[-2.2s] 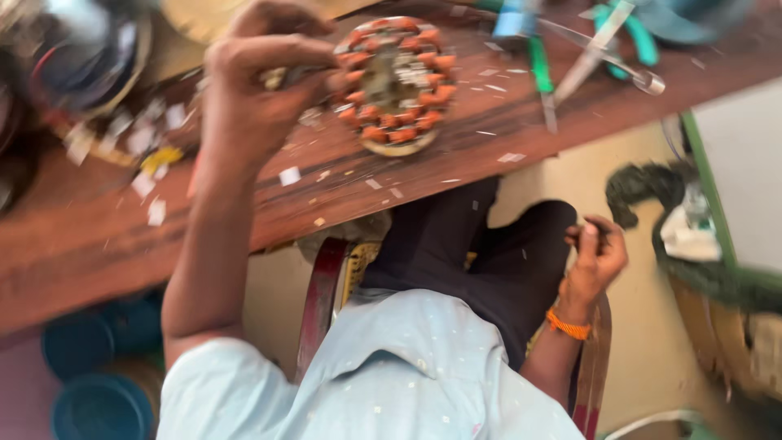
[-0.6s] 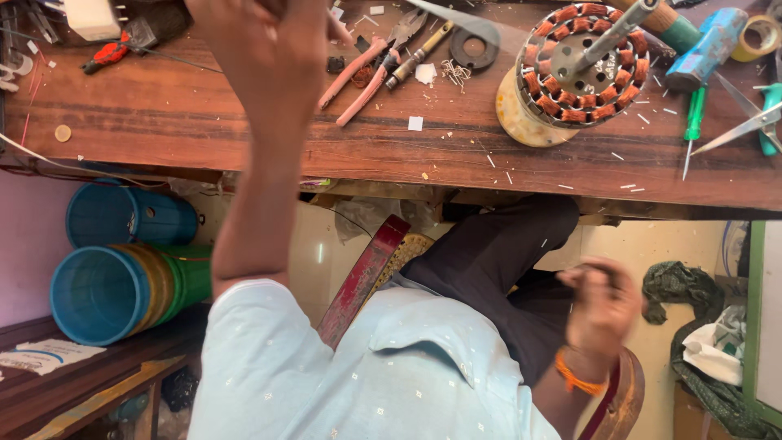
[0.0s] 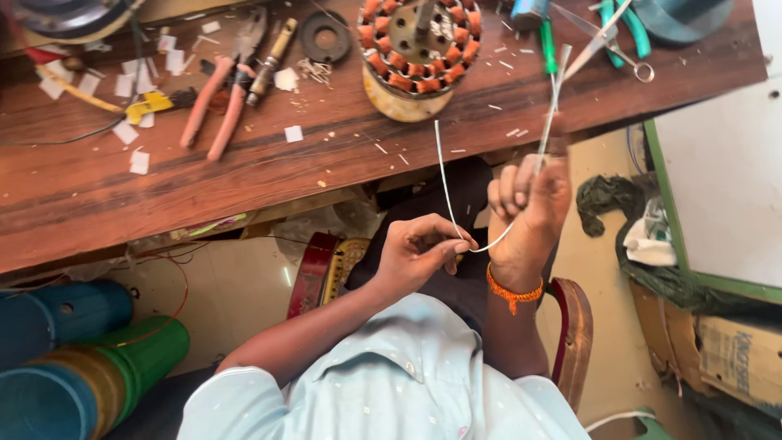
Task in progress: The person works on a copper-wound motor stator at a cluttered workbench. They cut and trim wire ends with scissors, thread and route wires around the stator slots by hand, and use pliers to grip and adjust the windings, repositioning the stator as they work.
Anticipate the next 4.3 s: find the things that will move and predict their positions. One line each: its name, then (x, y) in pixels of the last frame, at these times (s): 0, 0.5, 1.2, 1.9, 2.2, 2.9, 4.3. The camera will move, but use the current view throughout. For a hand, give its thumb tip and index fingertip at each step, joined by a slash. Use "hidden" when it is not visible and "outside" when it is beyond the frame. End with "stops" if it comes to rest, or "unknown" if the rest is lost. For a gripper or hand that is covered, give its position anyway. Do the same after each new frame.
steel scissors: (604, 39) (604, 39) (604, 39) (604, 39) (604, 39) (604, 39) (503, 194)
long white insulation strip: (486, 247) (464, 208) (471, 238) (473, 245) (469, 247) hidden (527, 79)
left hand: (460, 242)/(461, 243) (465, 233)/(458, 233) (474, 224)/(487, 224) (477, 221)/(489, 196) (474, 218)/(490, 192) (441, 235)/(444, 233) (527, 143)/(529, 150)
right hand: (553, 171)/(539, 133) (477, 205)/(473, 197) (466, 234)/(460, 229) (469, 235)/(463, 233) (469, 235)/(459, 229) (466, 239)/(465, 237) (504, 203)/(518, 201)

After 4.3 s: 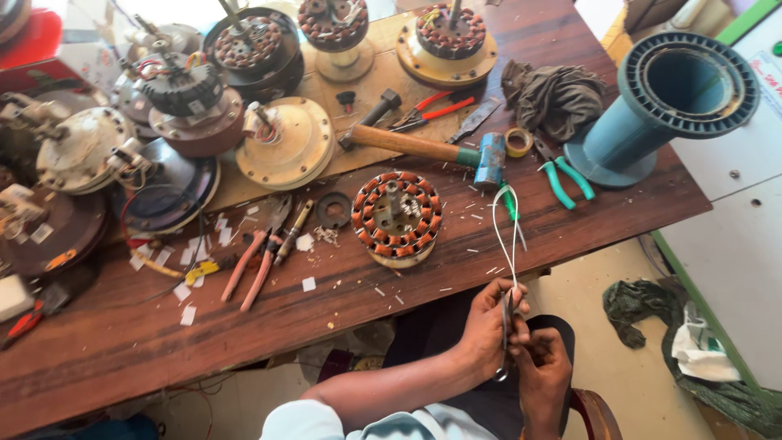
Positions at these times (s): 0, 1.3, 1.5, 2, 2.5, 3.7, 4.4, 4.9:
steel scissors: (506, 332) (504, 406) (491, 399) (500, 413) (494, 423) hidden (550, 343) (537, 355)
long white insulation strip: (507, 232) (556, 346) (545, 372) (555, 373) (554, 385) hidden (508, 377) (504, 387)
left hand: (518, 285)/(522, 290) (495, 352)/(498, 347) (486, 365)/(493, 356) (495, 376)/(496, 373) (488, 389)/(491, 387) (487, 383)/(498, 380) (496, 336)/(507, 334) (496, 337)/(512, 337)
right hand: (513, 337)/(527, 334) (488, 439)/(483, 379) (483, 433)/(480, 379) outside/(480, 394) outside/(481, 407) (538, 360)/(537, 341) (505, 337)/(515, 314) (497, 350)/(519, 309)

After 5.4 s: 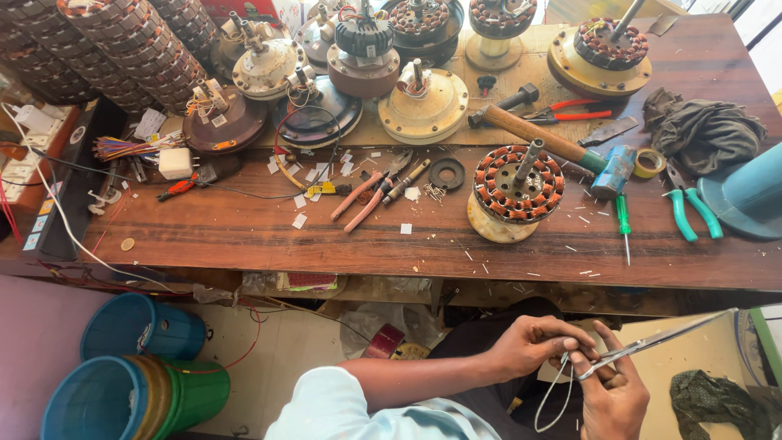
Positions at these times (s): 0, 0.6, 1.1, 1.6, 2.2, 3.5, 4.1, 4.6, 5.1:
steel scissors: (641, 345) (643, 339) (615, 336) (626, 352) (586, 366) (571, 321) (608, 275) (612, 231) (631, 219)
long white insulation strip: (556, 391) (540, 373) (538, 371) (549, 375) hidden (627, 299) hidden hidden (649, 175)
bunch of short white insulation pieces: hidden hidden hidden hidden hidden hidden (580, 245) (493, 244) (486, 161)
left hand: (575, 341)/(590, 339) (577, 328)/(593, 328) (558, 312)/(564, 304) (558, 329)/(561, 299) (544, 359)/(551, 352) (561, 289)/(559, 294) (579, 244)/(579, 250) (484, 253)/(493, 257) (482, 165)/(492, 171)
right hand: (574, 353)/(599, 326) (569, 347)/(596, 317) (550, 336)/(576, 316) (555, 346)/(586, 327) (557, 361)/(588, 333) (547, 383)/(535, 349) (612, 326)/(613, 320) (640, 246)/(635, 225) (581, 205)/(577, 187)

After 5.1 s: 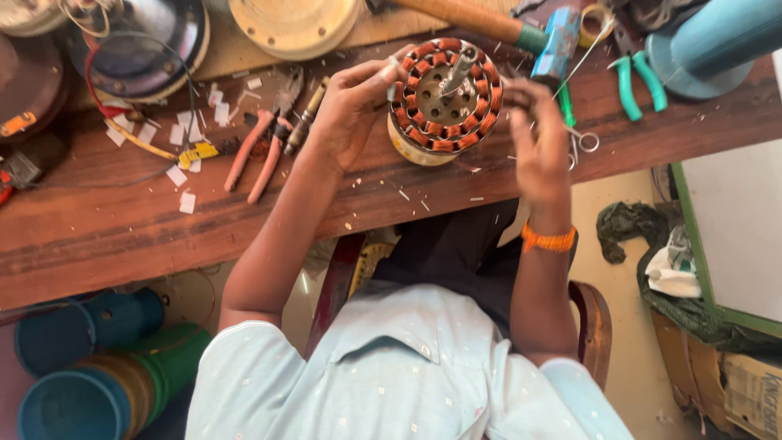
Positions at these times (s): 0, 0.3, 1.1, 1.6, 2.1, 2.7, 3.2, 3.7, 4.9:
copper-wound motor stator: (446, 94) (430, 124) (436, 138) stops
bunch of short white insulation pieces: (393, 66) (355, 172) (377, 96) (440, 89) (438, 97) (437, 98) (440, 96) stops
left hand: (390, 74)/(405, 79) (346, 169)/(359, 173) (380, 106)/(379, 89) (436, 92)/(438, 79) (433, 99)/(438, 86) stops
right hand: (512, 105)/(506, 81) (511, 63)/(493, 56) (508, 68)/(498, 63) (476, 92)/(476, 96) (476, 108)/(480, 110) (474, 103)/(478, 99) (473, 103)/(476, 101) (475, 104)/(478, 103) (460, 101)/(466, 93)

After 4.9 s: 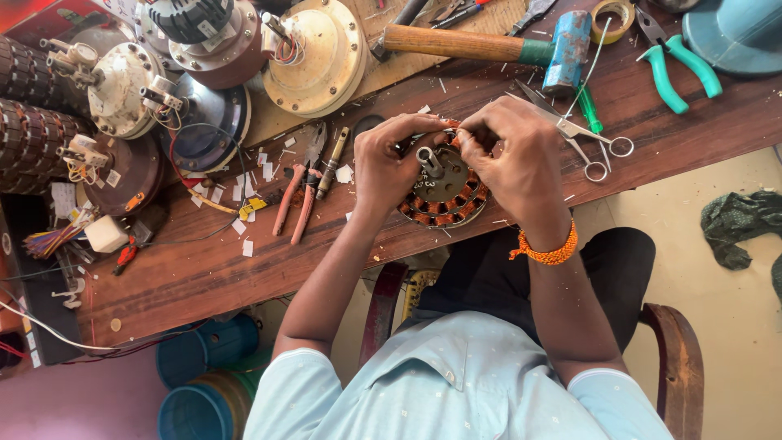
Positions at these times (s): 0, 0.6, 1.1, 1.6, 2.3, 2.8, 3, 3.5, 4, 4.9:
left hand: (441, 135)/(442, 122) (445, 137)/(448, 121) (444, 137)/(449, 123) (445, 134)/(449, 119) (449, 130)/(448, 116) (452, 132)/(453, 122) (455, 133)/(452, 122) (457, 136)/(457, 125) (443, 145)/(460, 130) (452, 125)/(451, 87)
right hand: (461, 134)/(465, 126) (466, 131)/(472, 117) (471, 129)/(481, 118) (460, 135)/(463, 114) (465, 136)/(470, 126) (469, 133)/(475, 119) (475, 130)/(481, 120) (469, 132)/(477, 119) (471, 132)/(475, 120) (505, 114)/(502, 115)

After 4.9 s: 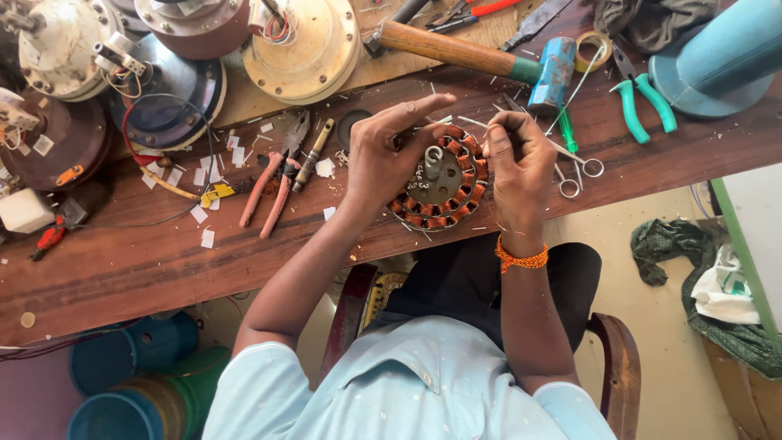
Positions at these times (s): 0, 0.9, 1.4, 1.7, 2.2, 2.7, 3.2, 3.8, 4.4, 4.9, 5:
bunch of short white insulation pieces: (442, 120) hidden hidden (498, 115) (511, 120) (508, 119) (411, 108) (412, 113) (450, 111) (461, 126) (462, 127)
left hand: (445, 129)/(450, 91) (450, 119)/(477, 99) (452, 122)/(481, 101) (461, 125)/(486, 106) (468, 124)/(493, 101) (466, 125)/(494, 101) (406, 109)/(408, 96) (413, 118)/(416, 95) (449, 111)/(451, 100) (457, 128)/(456, 116) (457, 128)/(456, 116)
right hand: (493, 124)/(490, 126) (478, 125)/(489, 108) (476, 136)/(483, 133) (491, 136)/(497, 136) (478, 145)/(496, 143) (475, 152)/(487, 144) (523, 98)/(508, 102) (470, 198)/(468, 172) (500, 125)/(496, 126) (478, 133)/(477, 131) (477, 133)/(477, 131)

